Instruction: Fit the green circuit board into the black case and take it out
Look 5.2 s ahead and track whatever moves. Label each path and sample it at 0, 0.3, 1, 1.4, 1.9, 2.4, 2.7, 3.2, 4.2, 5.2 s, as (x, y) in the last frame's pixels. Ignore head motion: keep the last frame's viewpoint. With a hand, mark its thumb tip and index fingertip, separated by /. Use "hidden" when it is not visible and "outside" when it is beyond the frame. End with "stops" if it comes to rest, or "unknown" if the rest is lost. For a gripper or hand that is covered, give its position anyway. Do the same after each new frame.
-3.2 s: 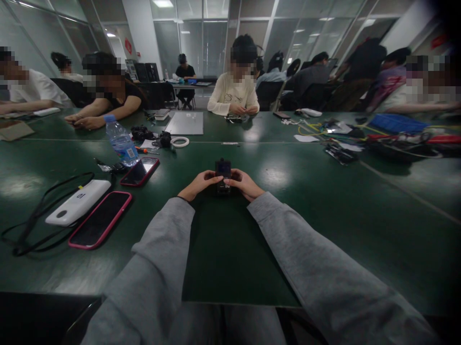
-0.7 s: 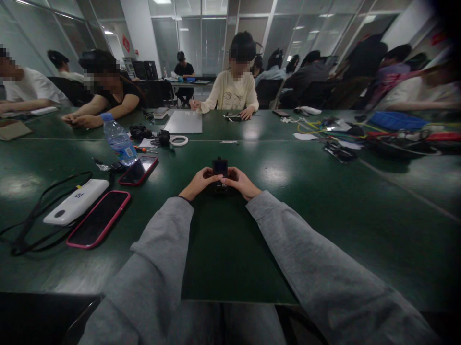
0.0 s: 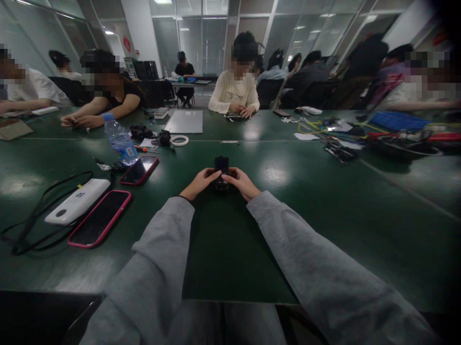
black case: (222, 172) (222, 172) (221, 173) (221, 170) (221, 170) (229, 173) (232, 172) stops
left hand: (221, 172)/(219, 172) (220, 171)/(219, 171) (221, 172)/(219, 169) (221, 174)/(220, 168) (222, 176)/(221, 168) (223, 171)/(227, 175) (223, 171)/(225, 175) (218, 169)/(218, 170) (209, 166)/(208, 166) (212, 165)/(206, 164)
right hand: (224, 176)/(224, 170) (224, 175)/(224, 169) (225, 176)/(225, 168) (225, 178)/(225, 167) (226, 177)/(225, 165) (235, 164)/(226, 170) stops

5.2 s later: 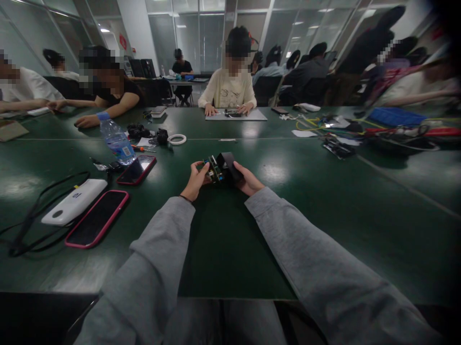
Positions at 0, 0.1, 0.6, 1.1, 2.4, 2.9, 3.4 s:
black case: (230, 168) (229, 169) (228, 173) (226, 175) (245, 171) (294, 172) (379, 173)
green circuit board: (214, 170) (212, 169) (202, 170) (198, 169) stops
left hand: (209, 164)/(203, 163) (205, 162)/(201, 162) (196, 163)/(205, 161) (194, 164)/(203, 160) stops
right hand: (233, 163)/(229, 166) (234, 163)/(230, 165) (229, 168)/(227, 167) (227, 167)/(223, 168) (252, 179)/(258, 165) unknown

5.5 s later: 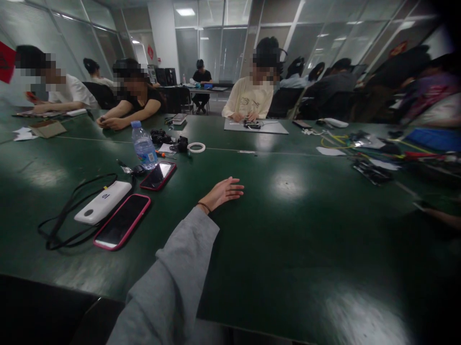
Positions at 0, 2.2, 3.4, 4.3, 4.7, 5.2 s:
black case: (441, 209) (387, 221) (274, 214) (277, 212) (242, 186) (241, 188)
green circuit board: hidden hidden (255, 197) (255, 197) (230, 179) (232, 181)
left hand: (233, 178)/(241, 181) (232, 180)/(239, 181) (275, 222)/(257, 188) (268, 222)/(264, 191) (232, 193)/(228, 173) (228, 194)/(226, 178)

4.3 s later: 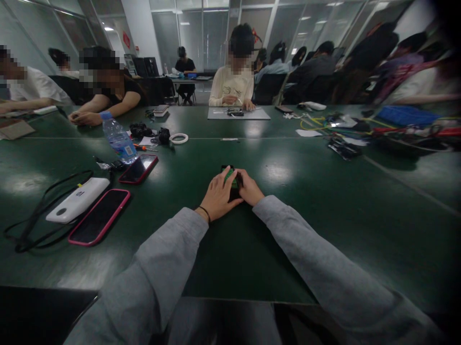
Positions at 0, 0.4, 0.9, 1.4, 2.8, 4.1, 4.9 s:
black case: (231, 182) (209, 166) (211, 169) (218, 182) stops
green circuit board: (232, 179) (208, 164) (210, 167) (218, 179) stops
left hand: (243, 200)/(238, 171) (210, 178)/(206, 159) (207, 179)/(205, 164) (205, 187)/(213, 174) (212, 175)/(211, 171) stops
right hand: (237, 182)/(233, 171) (232, 187)/(222, 181) (229, 187)/(232, 167) (223, 193)/(227, 171) stops

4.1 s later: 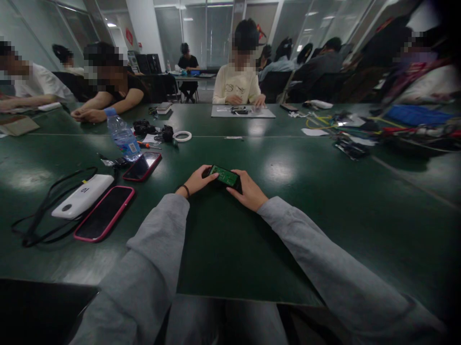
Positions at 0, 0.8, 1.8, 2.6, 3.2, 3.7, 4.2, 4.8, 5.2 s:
left hand: (218, 175)/(216, 168) (217, 176)/(215, 169) (216, 180)/(215, 169) (217, 181)/(216, 169) (216, 182)/(214, 170) (217, 183)/(214, 170) (220, 188)/(216, 170) stops
right hand: (229, 189)/(231, 172) (229, 189)/(230, 172) (229, 188)/(227, 174) (234, 188)/(226, 176) (235, 188)/(225, 177) stops

